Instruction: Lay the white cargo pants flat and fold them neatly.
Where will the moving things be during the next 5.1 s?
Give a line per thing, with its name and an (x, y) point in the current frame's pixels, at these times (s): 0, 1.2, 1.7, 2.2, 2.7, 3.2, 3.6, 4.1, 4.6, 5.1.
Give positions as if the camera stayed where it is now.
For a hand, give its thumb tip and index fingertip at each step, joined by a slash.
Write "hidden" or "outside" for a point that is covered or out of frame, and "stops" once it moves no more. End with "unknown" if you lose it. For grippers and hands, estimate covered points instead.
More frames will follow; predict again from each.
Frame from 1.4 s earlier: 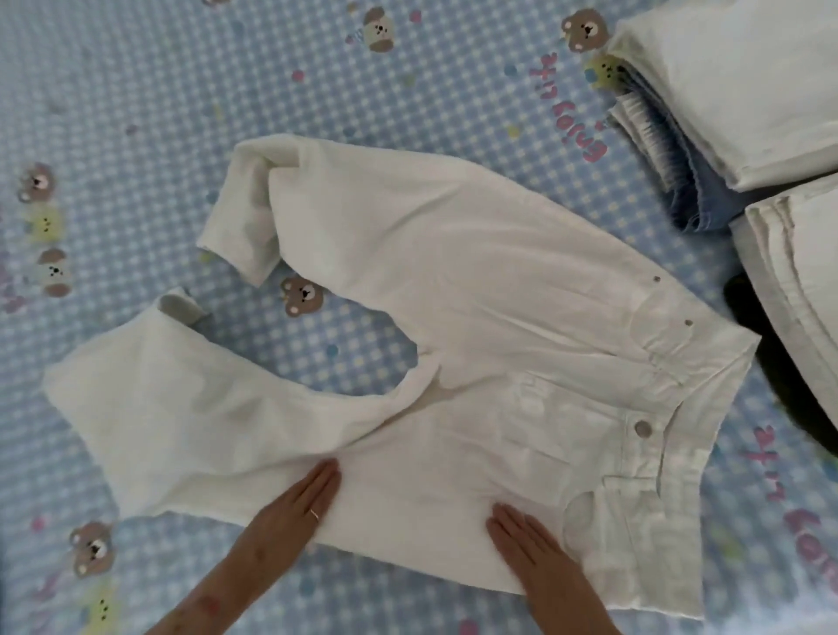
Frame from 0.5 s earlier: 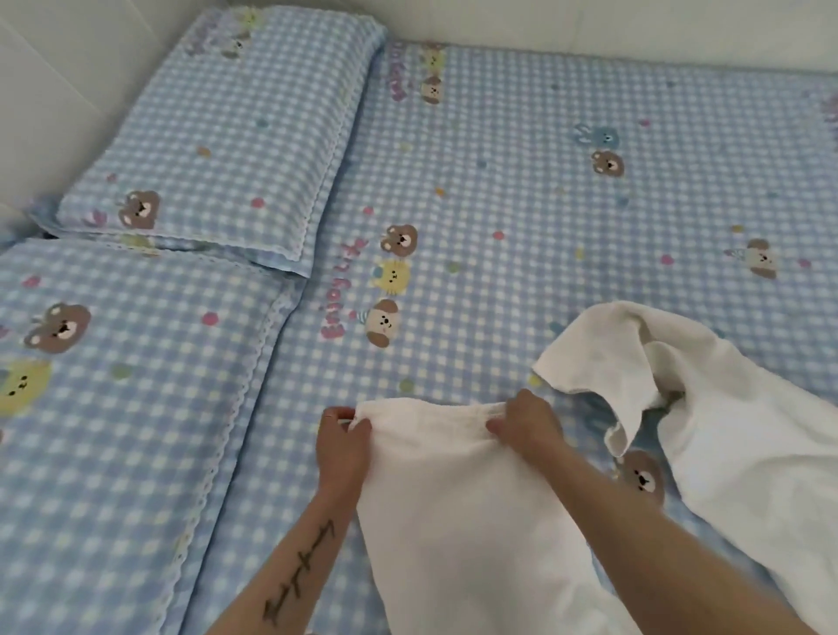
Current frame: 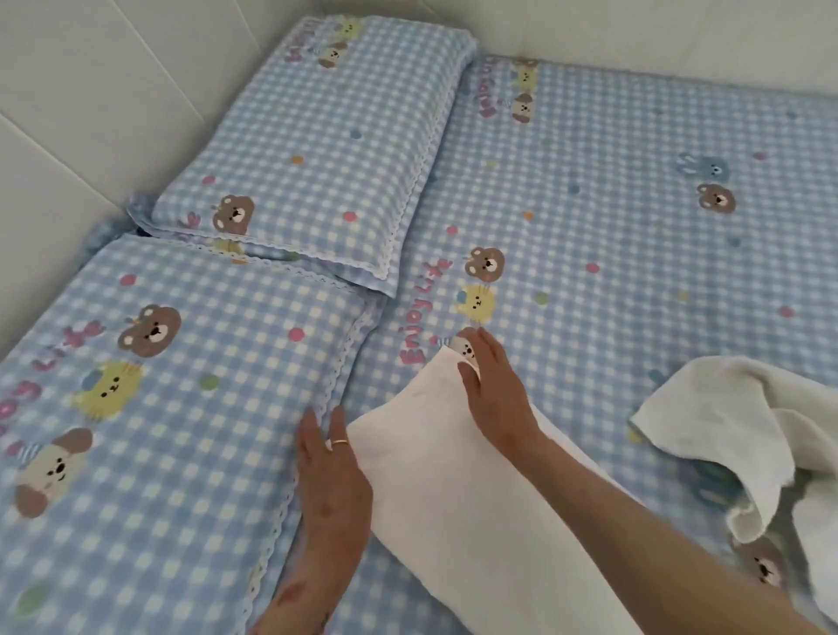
white cargo pants: (524, 537) outside (759, 458) (784, 499) (785, 461) (810, 510) outside outside outside outside
left hand: (340, 465)/(338, 414) (647, 284)/(638, 269) (573, 273)/(569, 261) (658, 254)/(659, 247) (668, 218)/(678, 209) (611, 300)/(588, 266) (662, 372)/(651, 334) (761, 328)/(786, 318) (701, 341)/(742, 311) outside
right hand: (462, 365)/(466, 334) (815, 555)/outside (814, 476)/(820, 437) (814, 414)/(817, 425) outside outside outside outside outside outside

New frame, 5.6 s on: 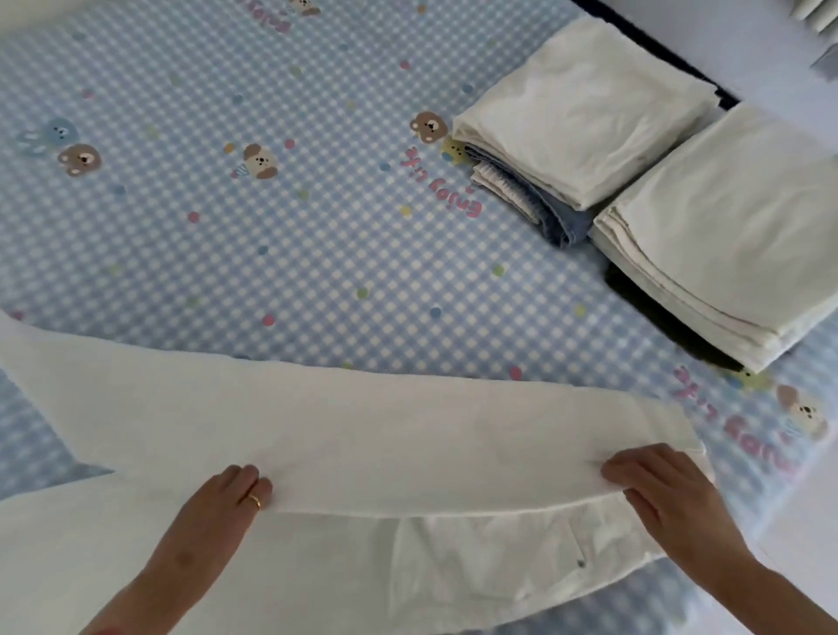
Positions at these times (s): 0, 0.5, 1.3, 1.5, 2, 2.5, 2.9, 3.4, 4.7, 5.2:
white cargo pants: (340, 471) (321, 544) (259, 518) (205, 525) (54, 588) (86, 607) (166, 566) (263, 563) (432, 527) (386, 528)
left hand: (236, 511)/(263, 496) outside/(281, 628) (114, 614)/(64, 600) (58, 595)/(5, 582) outside outside outside (225, 619)/(222, 574) (387, 405)/(389, 389) (473, 479)/(433, 450)
right hand: (626, 467)/(610, 476) (590, 619)/(591, 595) (122, 542)/(138, 493) (45, 545)/(45, 486) outside outside (128, 634)/(131, 583) (403, 546)/(408, 502) (657, 422)/(655, 415) (642, 415)/(644, 387)

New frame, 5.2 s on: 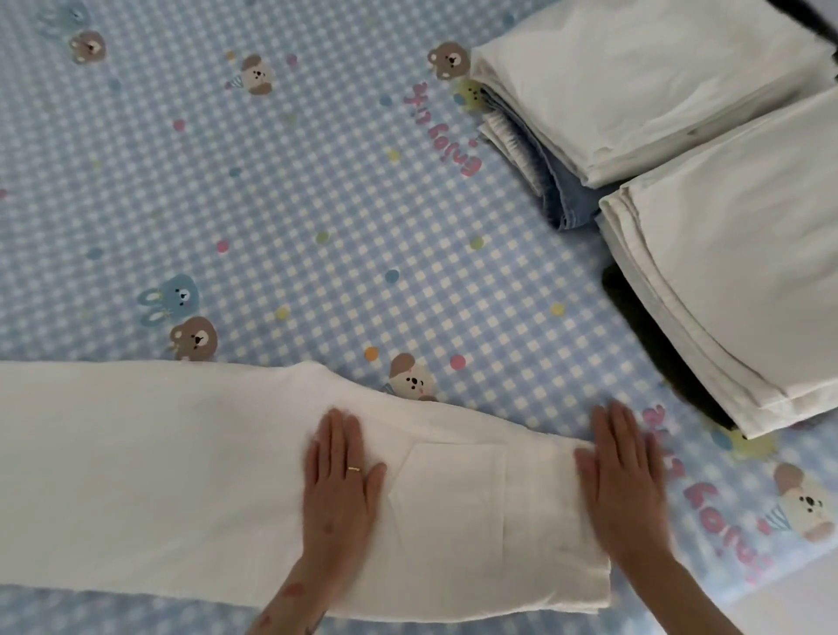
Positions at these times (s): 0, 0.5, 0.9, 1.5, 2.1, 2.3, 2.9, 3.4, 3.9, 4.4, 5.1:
white cargo pants: (262, 484) (218, 482) (83, 487) (115, 457) (134, 464) (112, 457) (122, 445) (78, 442) (115, 481) (198, 479) (242, 471)
left hand: (374, 462)/(347, 421) (371, 484)/(360, 440) (197, 472)/(203, 434) (124, 427)/(103, 390) (105, 443)/(70, 415) (132, 499)/(133, 456) outside outside (79, 579)/(112, 548) (224, 567)/(253, 533) (105, 466)/(66, 422)
right hand: (588, 448)/(606, 416) (447, 527)/(555, 454) (186, 564)/(184, 493) (205, 441)/(247, 404) (243, 422)/(280, 387) (145, 470)/(163, 427) outside outside (178, 396)/(135, 402) (305, 443)/(287, 410) (289, 479)/(312, 430)

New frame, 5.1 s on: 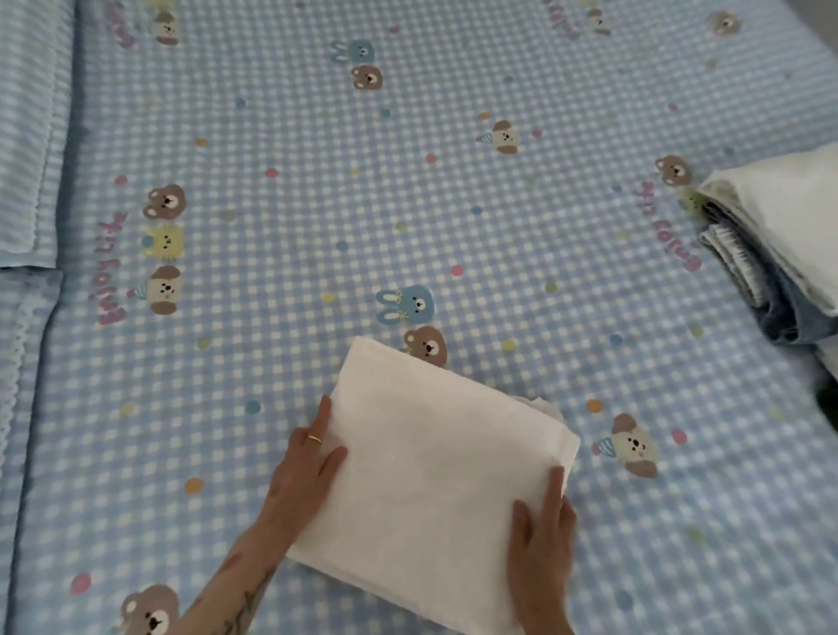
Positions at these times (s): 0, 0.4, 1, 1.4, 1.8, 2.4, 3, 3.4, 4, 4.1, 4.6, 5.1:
white cargo pants: (432, 484) (546, 519) outside outside outside outside outside outside outside outside outside outside
folded clothes stack with blue jeans: (782, 242) (782, 242) (782, 242) (782, 242) (782, 242) (782, 242) (782, 242) (809, 255) (835, 215) outside outside (658, 17)
left hand: (339, 445)/(319, 394) (399, 494)/(374, 427) outside outside outside/(812, 168) outside outside outside outside outside outside outside/(688, 26)
right hand: (515, 507)/(555, 466) (684, 516)/(709, 460) outside outside outside outside outside/(820, 146) outside/(774, 164) outside/(807, 145) outside/(823, 98) outside outside

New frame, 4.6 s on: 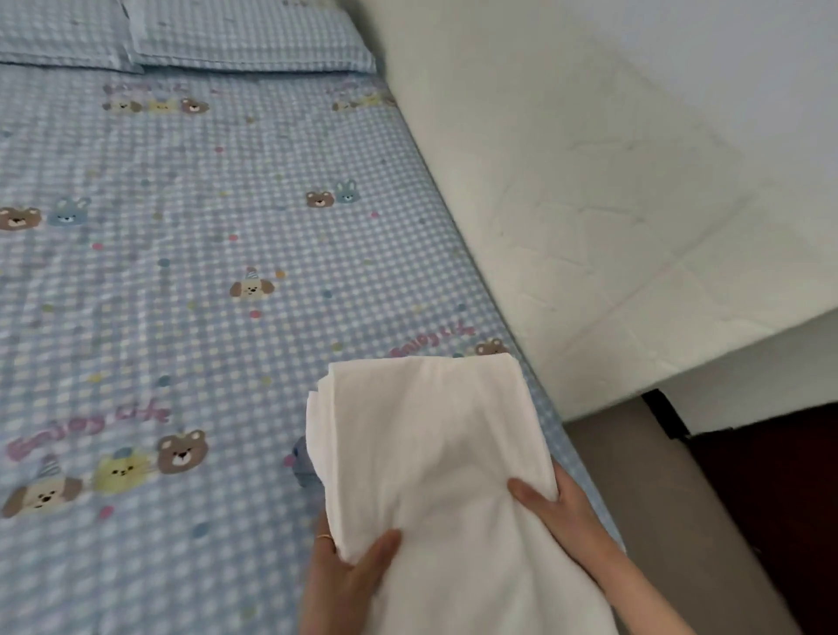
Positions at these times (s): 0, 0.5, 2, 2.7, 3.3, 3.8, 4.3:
white cargo pants: (445, 491) (503, 465) hidden hidden (517, 473) stops
folded clothes stack with blue jeans: (435, 511) (503, 472) hidden hidden (518, 492) stops
folded cream and dark clothes stack: hidden hidden outside outside (81, 609) (311, 519) (315, 508)
left hand: (401, 540)/(346, 486) (479, 499)/(429, 489) outside outside outside (243, 553)/(222, 561) (309, 546)/(274, 505)
right hand: (509, 483)/(517, 453) (548, 460)/(553, 441) outside outside (196, 563)/(220, 543) (371, 476)/(390, 466) (328, 529)/(353, 475)

